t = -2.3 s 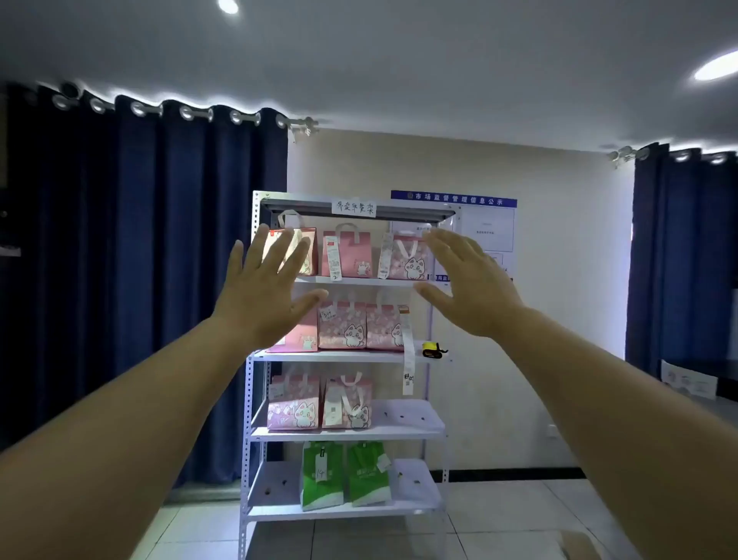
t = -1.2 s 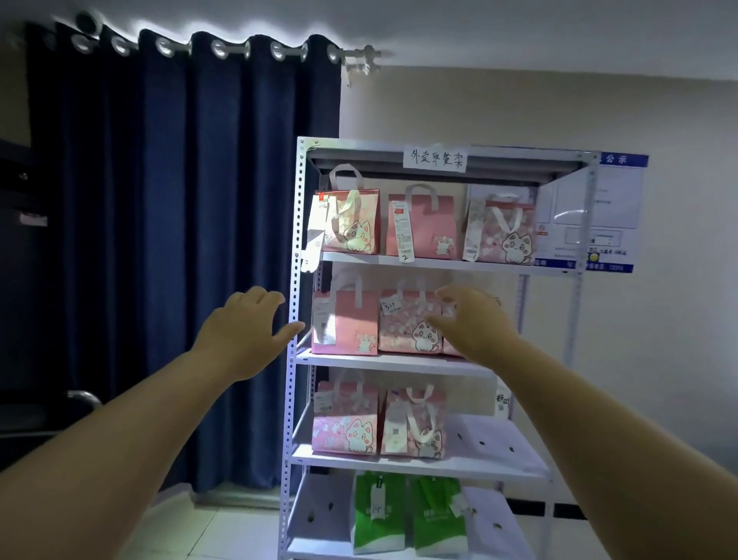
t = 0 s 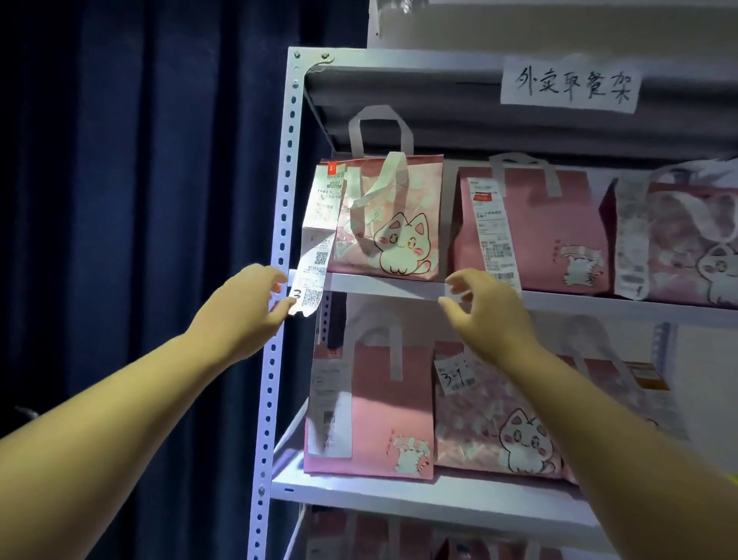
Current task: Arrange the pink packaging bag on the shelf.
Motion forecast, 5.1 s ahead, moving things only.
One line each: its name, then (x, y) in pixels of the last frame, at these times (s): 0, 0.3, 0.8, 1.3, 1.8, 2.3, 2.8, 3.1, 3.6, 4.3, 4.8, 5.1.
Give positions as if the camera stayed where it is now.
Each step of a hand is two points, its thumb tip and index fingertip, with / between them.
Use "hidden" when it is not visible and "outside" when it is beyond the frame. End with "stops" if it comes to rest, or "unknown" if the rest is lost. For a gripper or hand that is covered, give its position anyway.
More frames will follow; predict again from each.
left hand: (292, 293)/(286, 274) (305, 268)/(303, 245) (304, 252)/(312, 238) (310, 243)/(310, 234) (409, 256)/(407, 251) (481, 267)/(469, 242) (479, 263)/(468, 241) (490, 254)/(478, 241) (600, 273)/(591, 268) (634, 275)/(626, 274) (637, 279)/(638, 269) (648, 275)/(646, 261)
right hand: (442, 296)/(446, 281) (426, 267)/(430, 241) (440, 266)/(436, 244) (441, 253)/(442, 240) (519, 263)/(521, 258) (590, 276)/(612, 245) (578, 275)/(600, 246) (595, 271)/(609, 251) (672, 284)/(680, 274) outside outside outside

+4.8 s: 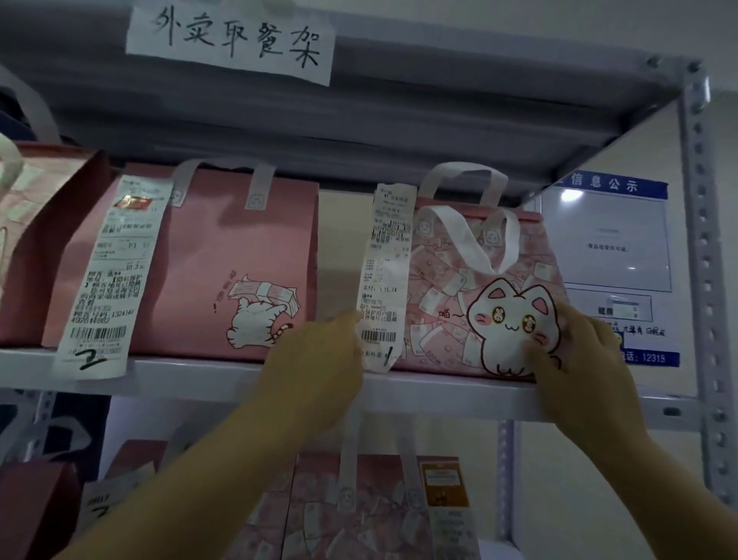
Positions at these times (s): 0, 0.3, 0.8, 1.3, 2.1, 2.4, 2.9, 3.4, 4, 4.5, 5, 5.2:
plain pink bag: (32, 508) (32, 508) (32, 508) (32, 508) (32, 508) outside outside stops
pink patterned cat bag: (256, 514) (256, 514) (256, 514) (256, 514) (256, 514) (256, 514) (256, 514) (256, 514) (256, 514) (200, 553) outside outside
left hand: (347, 334)/(361, 317) (354, 327)/(363, 304) (232, 356)/(237, 346) outside outside outside outside outside outside outside outside outside
right hand: (528, 343)/(554, 300) (532, 341)/(561, 304) (412, 344)/(428, 325) outside outside outside outside outside outside outside outside outside

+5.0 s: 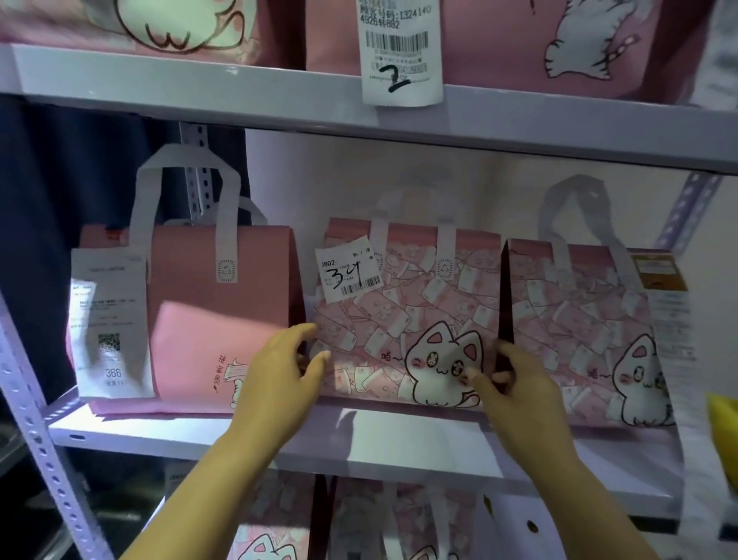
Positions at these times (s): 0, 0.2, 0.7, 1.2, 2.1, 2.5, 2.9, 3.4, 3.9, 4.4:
pink patterned cat bag with long receipt: (590, 335) (590, 335) (590, 335) (590, 335) (588, 334) (645, 352) outside outside hidden hidden
left hand: (327, 347)/(320, 321) (339, 358)/(336, 336) (420, 404)/(427, 389) (531, 401)/(514, 369) (532, 406)/(531, 374) (563, 423)/(557, 380) (644, 531)/(641, 487) outside outside unknown
right hand: (470, 367)/(486, 341) (490, 370)/(499, 350) (602, 442)/(607, 430) (719, 421)/outside (692, 398)/(680, 382) outside outside unknown

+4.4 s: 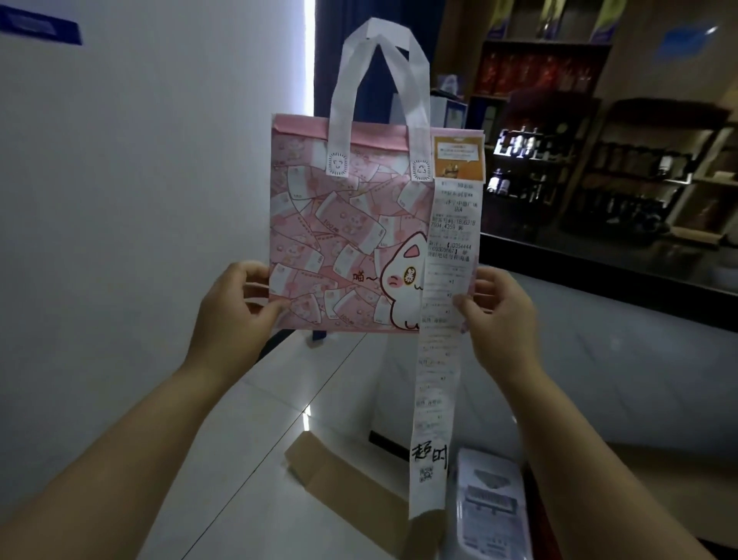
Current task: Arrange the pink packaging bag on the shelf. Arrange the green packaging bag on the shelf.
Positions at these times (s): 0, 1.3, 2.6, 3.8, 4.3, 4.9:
pink patterned cat bag with long receipt: (371, 226) (469, 161) (449, 170) hidden hidden hidden
left hand: (294, 295)/(276, 276) (424, 199)/(420, 187) (294, 314)/(289, 304) unknown
right hand: (454, 293)/(461, 274) (498, 201)/(505, 194) (350, 294)/(349, 287) unknown

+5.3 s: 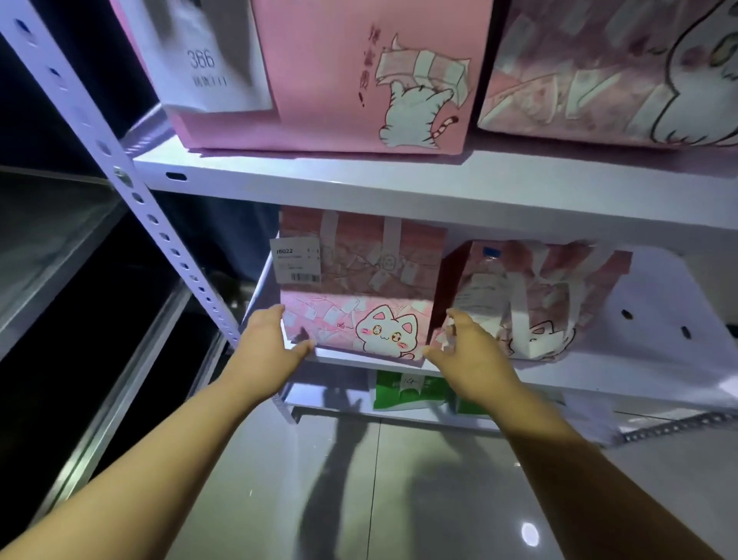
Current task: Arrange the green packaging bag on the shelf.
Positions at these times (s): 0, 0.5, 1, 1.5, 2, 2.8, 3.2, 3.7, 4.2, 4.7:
pink patterned cat bag: (533, 300) (533, 300) (533, 300) (533, 300) (533, 300) (514, 289) (512, 298) (513, 287) stops
left hand: (314, 341)/(300, 310) (311, 329)/(299, 301) (303, 332)/(294, 309) (364, 359)/(354, 342) (465, 356)/(439, 312) (451, 347)/(466, 315) (466, 356)/(465, 348) (465, 418)/(453, 398) (440, 486)/(432, 469) (403, 446)/(401, 440)
right hand: (420, 347)/(443, 308) (403, 346)/(409, 313) (399, 341)/(408, 310) (472, 365)/(477, 350) (565, 364)/(587, 337) (569, 349)/(580, 316) (582, 355)/(592, 327) (587, 424)/(583, 419) (552, 494)/(547, 487) (473, 447)/(471, 443)

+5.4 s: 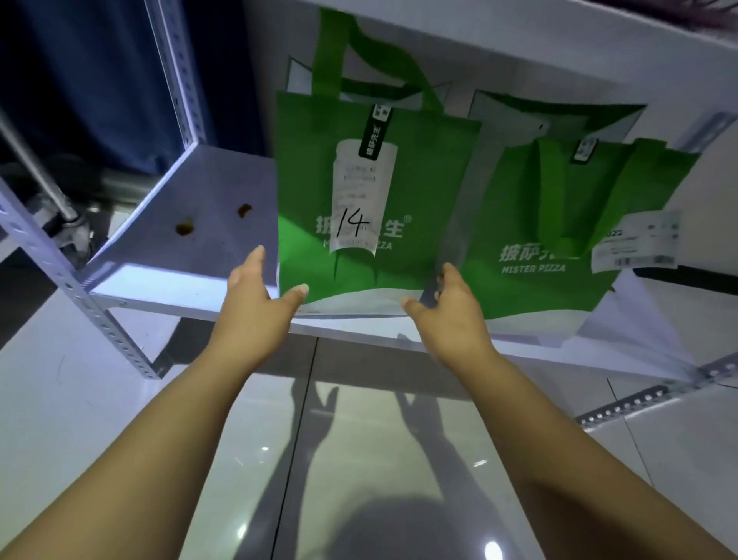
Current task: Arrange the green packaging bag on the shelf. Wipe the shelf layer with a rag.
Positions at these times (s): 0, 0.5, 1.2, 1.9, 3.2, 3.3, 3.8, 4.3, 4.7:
green Mister Pizza bag: (367, 208) (364, 209) (326, 206) (326, 206) (326, 206) (326, 206) (326, 206) (326, 206) hidden
green Mister Pizza bag: (565, 237) (565, 237) (565, 237) (543, 230) (664, 204) stops
left hand: (301, 283)/(260, 241) (301, 288)/(288, 249) (447, 305)/(450, 280) (481, 301)/(463, 253) unknown
right hand: (403, 295)/(445, 259) (396, 300)/(430, 265) (547, 327)/(550, 315) (579, 325)/(590, 289) outside unknown

